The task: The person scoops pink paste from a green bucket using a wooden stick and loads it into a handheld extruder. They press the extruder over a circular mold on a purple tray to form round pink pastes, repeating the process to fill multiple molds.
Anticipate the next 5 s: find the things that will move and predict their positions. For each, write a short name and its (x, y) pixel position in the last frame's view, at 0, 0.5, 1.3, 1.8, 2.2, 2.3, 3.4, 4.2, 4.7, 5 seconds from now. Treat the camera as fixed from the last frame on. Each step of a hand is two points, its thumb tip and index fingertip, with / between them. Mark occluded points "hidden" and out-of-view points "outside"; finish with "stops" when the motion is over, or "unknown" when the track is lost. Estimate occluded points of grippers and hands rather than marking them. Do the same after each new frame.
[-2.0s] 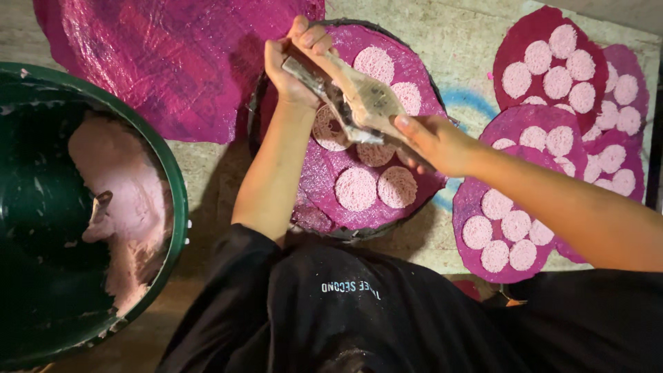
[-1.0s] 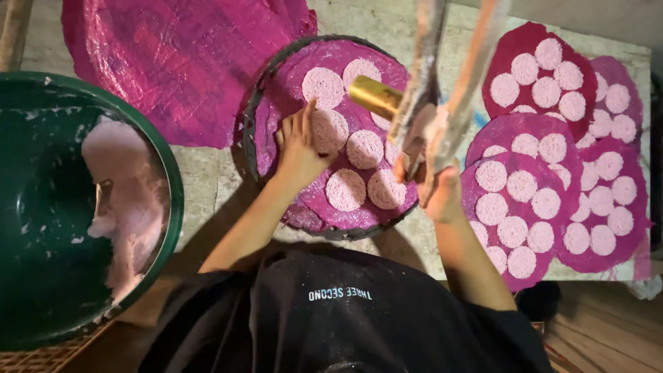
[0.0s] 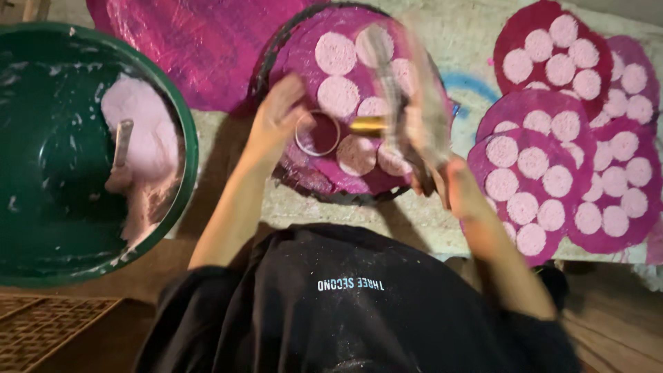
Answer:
wooden handheld extruder with brass barrel: (412, 119) (322, 101) (310, 101) (325, 92) (325, 94) (327, 91) (290, 7) (216, 13) stops
white ring mold: (317, 133) (317, 133) (317, 133) (317, 133) (311, 133) (312, 132) (277, 149) (274, 172) hidden hidden
purple sheet with nine paste rounds: (352, 106) (352, 106) (352, 106) (352, 106) (352, 106) (352, 106) (352, 106) (352, 106) (384, 94) (435, 94)
left hand: (316, 112)/(298, 68) (208, 49)/(244, 60) (208, 49)/(239, 65) (225, 38)/(254, 52) (267, 71)/(302, 81) (280, 85)/(304, 91) (295, 174)/(246, 133) (301, 100)/(294, 78) (308, 75)/(319, 67) (384, 46)/(401, 32)
right hand: (458, 161)/(412, 159) (359, 102)/(379, 128) (339, 105)/(360, 132) (354, 93)/(368, 117) (365, 101)/(370, 115) (368, 102)/(374, 119) (309, 60)/(317, 49) (461, 89)/(467, 86) (458, 91)/(463, 91) (526, 80)/(528, 83)

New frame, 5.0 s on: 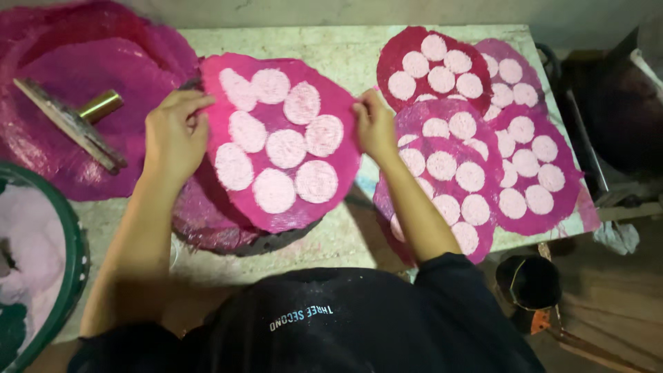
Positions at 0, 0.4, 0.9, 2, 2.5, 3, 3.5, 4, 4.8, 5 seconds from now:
wooden handheld extruder with brass barrel: (75, 122) (75, 122) (75, 122) (37, 117) outside outside outside outside outside outside
purple sheet with nine paste rounds: (280, 140) (390, 104) (349, 72) stops
round black tray with purple lining: (233, 218) (233, 218) (236, 167) (207, 176) stops
left hand: (200, 118)/(211, 103) (329, 82)/(334, 63) (170, 184)/(165, 170) (132, 278)/(114, 253) outside/(178, 352) outside outside outside outside outside
right hand: (356, 104)/(359, 105) (467, 73)/(471, 70) (385, 124)/(390, 110) (93, 161)/(101, 137) outside outside outside outside outside outside

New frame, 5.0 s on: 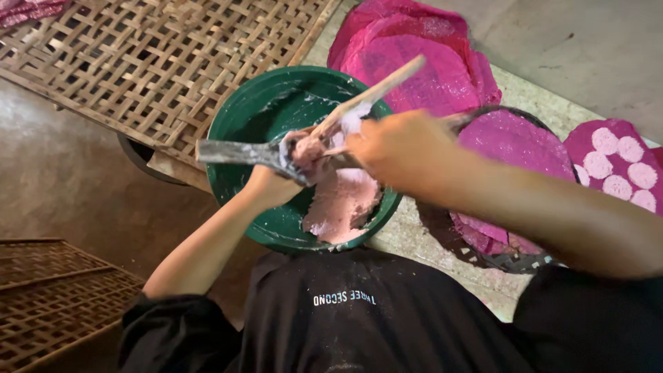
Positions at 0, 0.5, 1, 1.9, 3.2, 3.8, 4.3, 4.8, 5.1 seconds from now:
wooden handheld extruder with brass barrel: (302, 147) (294, 145) (271, 121) (273, 119) (301, 154) (307, 155) (271, 124) (295, 134) (303, 135)
wooden stick: (347, 153) (322, 149) (326, 117) (331, 139) (342, 169) (337, 170) (322, 164) (345, 134) (346, 146)
left hand: (319, 171)/(319, 143) (301, 161)/(304, 131) (289, 125)/(274, 91) (288, 128)/(287, 98) (303, 155)/(310, 132) (317, 169)/(317, 155) (294, 135)/(276, 104) (306, 143)/(287, 101) (319, 138)/(292, 91)
right hand: (362, 155)/(368, 151) (360, 163)/(359, 155) (369, 146)/(354, 115) (353, 175)/(342, 153) (373, 185)/(372, 176) (364, 186)/(363, 176) (356, 189)/(343, 165) (375, 159)/(362, 147) (381, 168)/(364, 159)

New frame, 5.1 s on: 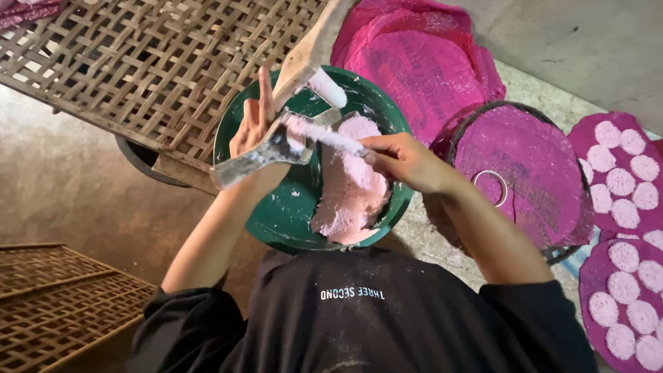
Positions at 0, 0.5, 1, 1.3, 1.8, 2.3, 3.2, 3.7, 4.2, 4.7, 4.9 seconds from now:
wooden handheld extruder with brass barrel: (285, 130) (303, 126) (289, 145) (437, 210) (542, 260) (597, 221) (540, 181) (545, 178) (533, 179) (538, 175) (538, 170)
wooden stick: (334, 139) (340, 129) (347, 197) (318, 208) stops
left hand: (301, 131)/(271, 85) (308, 125)/(289, 85) (300, 181)/(305, 158) (402, 239)/(408, 200) (540, 285)/(539, 264) (538, 155)/(578, 119) (474, 123)/(494, 122) (485, 123)/(499, 126) (471, 116)/(492, 122) (484, 112)/(504, 118) (493, 100)/(516, 113)
right hand: (365, 160)/(348, 152) (374, 150)/(360, 146) (367, 176)/(370, 128) (536, 185)/(500, 119) (575, 280)/(613, 235) outside/(581, 270) (592, 202)/(559, 224) (599, 198)/(566, 219) (583, 198)/(545, 226) (579, 196)/(555, 223) (575, 193)/(540, 201)

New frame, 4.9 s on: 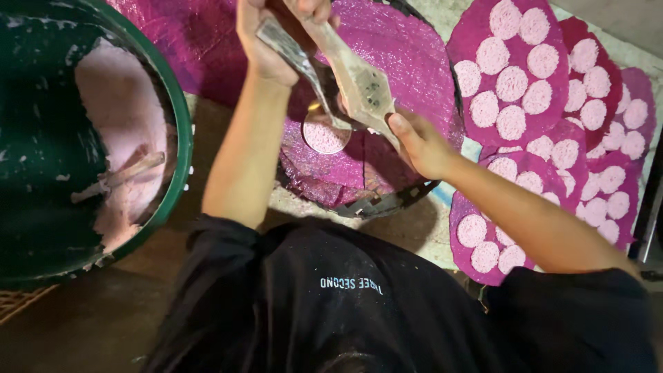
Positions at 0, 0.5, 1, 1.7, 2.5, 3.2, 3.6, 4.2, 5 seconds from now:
wooden handheld extruder with brass barrel: (350, 88) (452, 116) (505, 147) (496, 150) (338, 99) (340, 92) (352, 94) (344, 89) (414, 86)
white ring mold: (326, 131) (326, 132) (324, 70) (332, 115) (329, 123) stops
left hand: outside/(295, 3) (328, 160)/(325, 89) (287, 64)/(280, 28) (330, 145)/(332, 142) (224, 19)/(258, 40) (248, 9)/(267, 32) (266, 22)/(281, 41) (244, 8)/(300, 31) (301, 136)/(316, 115)
right hand: (394, 112)/(376, 120) (481, 190)/(445, 138) (516, 220)/(478, 166) (511, 219)/(471, 173) (376, 113)/(377, 138) (374, 108)/(376, 119) (387, 107)/(399, 135) (380, 107)/(385, 124) (442, 138)/(409, 133)

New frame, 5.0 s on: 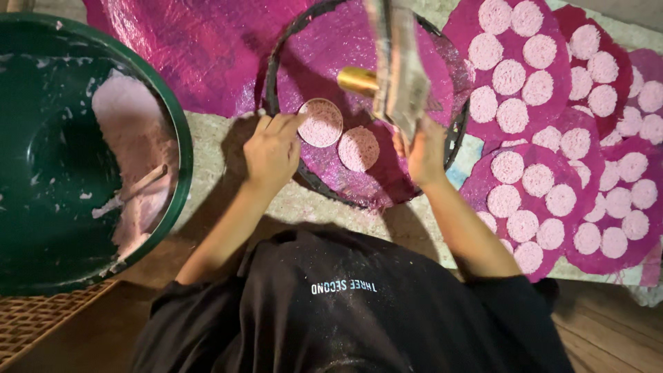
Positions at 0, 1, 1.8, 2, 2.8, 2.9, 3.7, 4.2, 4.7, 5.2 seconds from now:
wooden handheld extruder with brass barrel: (396, 78) (500, 132) (512, 138) (499, 149) outside outside outside outside outside outside
white ring mold: (320, 122) (322, 117) (325, 72) (320, 47) stops
wooden stick: (133, 190) (133, 190) (133, 190) (133, 190) (133, 190) (133, 190) (76, 185) (30, 70) (96, 122) (117, 200)
left hand: (293, 137)/(305, 115) (328, 144)/(312, 83) (331, 97)/(305, 25) (346, 117)/(333, 42) outside/(198, 340) outside/(139, 347) outside outside outside outside
right hand: (427, 125)/(398, 125) (500, 181)/(460, 166) (506, 191)/(471, 166) (486, 204)/(451, 186) outside outside (96, 203)/(86, 187) (35, 69)/(28, 53) (109, 119)/(63, 123) (137, 198)/(92, 198)

